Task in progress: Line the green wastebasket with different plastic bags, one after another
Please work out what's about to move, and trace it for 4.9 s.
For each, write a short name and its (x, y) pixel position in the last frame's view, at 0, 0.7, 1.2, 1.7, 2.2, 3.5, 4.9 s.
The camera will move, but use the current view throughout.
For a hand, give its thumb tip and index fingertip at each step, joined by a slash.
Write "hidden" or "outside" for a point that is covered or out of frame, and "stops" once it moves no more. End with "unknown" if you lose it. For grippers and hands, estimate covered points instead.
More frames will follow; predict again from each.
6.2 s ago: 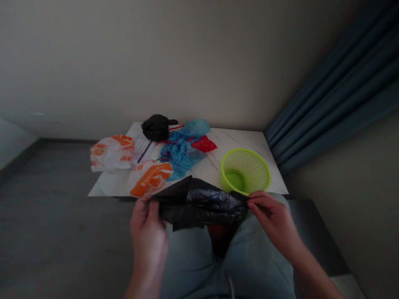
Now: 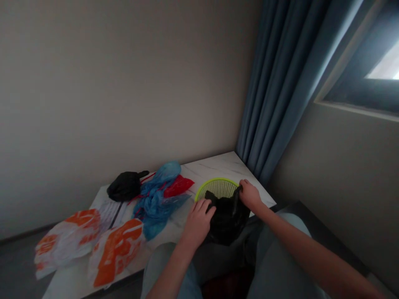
black plastic bag: (226, 218) (218, 203) (218, 197) (218, 204) (220, 204) (220, 205) (220, 207)
green wastebasket: (218, 191) (218, 191) (219, 196) (219, 202) (220, 207) (220, 210) (220, 212)
left hand: (205, 217)/(215, 209) (193, 194)/(193, 198) (196, 179)/(197, 180) unknown
right hand: (243, 189)/(239, 187) (236, 180)/(235, 182) (228, 171)/(231, 176) (232, 187)/(233, 188) (244, 189)/(242, 195) (247, 189)/(245, 193) (229, 179)/(228, 174)

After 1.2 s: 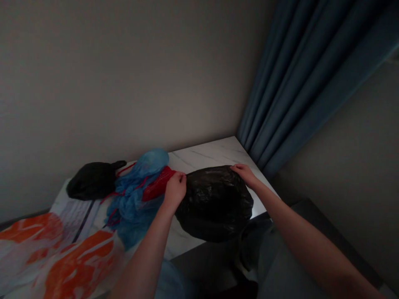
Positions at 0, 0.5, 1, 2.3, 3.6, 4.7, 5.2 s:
black plastic bag: (214, 203) (214, 207) (217, 213) (217, 212) (217, 220) (219, 218) (216, 214)
green wastebasket: (211, 201) (214, 212) (218, 222) (218, 221) (218, 229) (219, 227) (217, 221)
right hand: (229, 167)/(232, 173) (233, 187)/(235, 188) (249, 192)/(245, 199) (253, 191)/(250, 196) (231, 180)/(230, 173) (250, 216)/(248, 214) (259, 211)/(261, 212)

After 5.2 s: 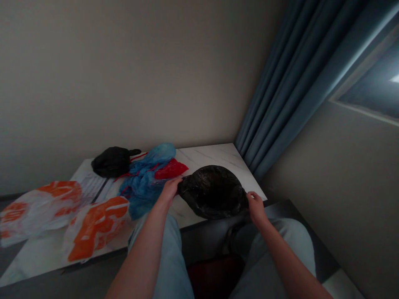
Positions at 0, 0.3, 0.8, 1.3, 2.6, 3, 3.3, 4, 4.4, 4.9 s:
black plastic bag: (213, 193) (212, 192) (213, 194) (213, 196) (197, 195) (198, 196) (199, 197) (200, 186) (194, 179) (197, 185)
green wastebasket: (213, 198) (213, 198) (213, 198) (212, 199) (197, 198) stops
left hand: (184, 180)/(184, 181) (187, 177)/(189, 174) (179, 189)/(182, 192) (194, 207)/(193, 210) (160, 188)/(158, 194) (169, 196)/(162, 191) (175, 205)/(175, 209) (174, 173)/(174, 172) (155, 180)/(154, 178) (147, 188)/(146, 186)
right hand: (245, 194)/(247, 196) (239, 193)/(243, 191) (243, 174)/(241, 175) (225, 173)/(227, 172) (224, 182)/(223, 178) (223, 179)/(222, 182) (224, 178)/(223, 180) (213, 167)/(213, 170) (220, 159)/(217, 165) (237, 165)/(238, 164)

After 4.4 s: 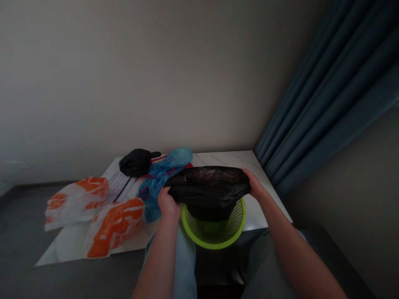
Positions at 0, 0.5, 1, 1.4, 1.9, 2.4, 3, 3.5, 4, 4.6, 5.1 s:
black plastic bag: (209, 189) (212, 197) (212, 206) (213, 202) (217, 210) (222, 219) (221, 222) (222, 219) (220, 217) (216, 215) (218, 205)
left hand: (170, 186)/(170, 184) (162, 194)/(161, 192) (160, 202)/(166, 197) (167, 192)/(169, 188) (189, 194)/(190, 190) (215, 200)/(214, 190) (219, 203)/(216, 194) (220, 204)/(220, 198) (213, 203)/(219, 202) (211, 199)/(212, 197) (183, 190)/(184, 190)
right hand: (239, 170)/(236, 177) (260, 179)/(260, 178) unknown

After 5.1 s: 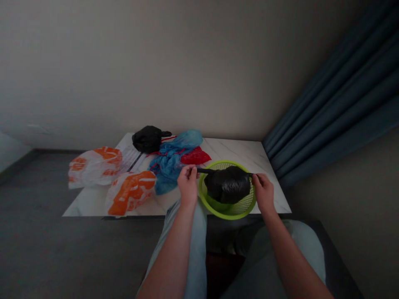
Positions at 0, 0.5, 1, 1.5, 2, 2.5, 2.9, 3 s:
black plastic bag: (228, 184) (227, 177) (231, 180) (225, 162) (138, 145) (132, 151) (138, 160) (138, 160)
left hand: (196, 167)/(196, 167) (228, 180)/(229, 177) (237, 197)/(227, 167) (215, 171)/(213, 159) (137, 148)/(132, 140) (165, 153)/(148, 141) (191, 158)/(191, 156) (189, 158)/(189, 159)
right hand: (254, 175)/(253, 179) (246, 177)/(246, 178) (251, 180)/(256, 191) (269, 173)/(270, 180) (261, 174)/(264, 178) (257, 170)/(260, 175) stops

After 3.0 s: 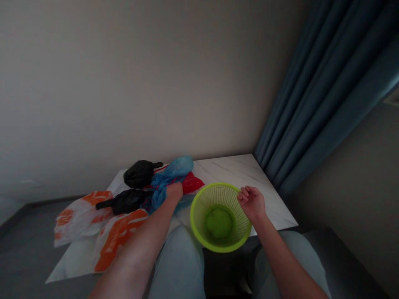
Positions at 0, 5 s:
red plastic bag: (192, 184) (208, 220)
left hand: (181, 187)/(182, 187) (195, 209)/(196, 215)
right hand: (247, 187)/(250, 192) (224, 202)/(222, 195)

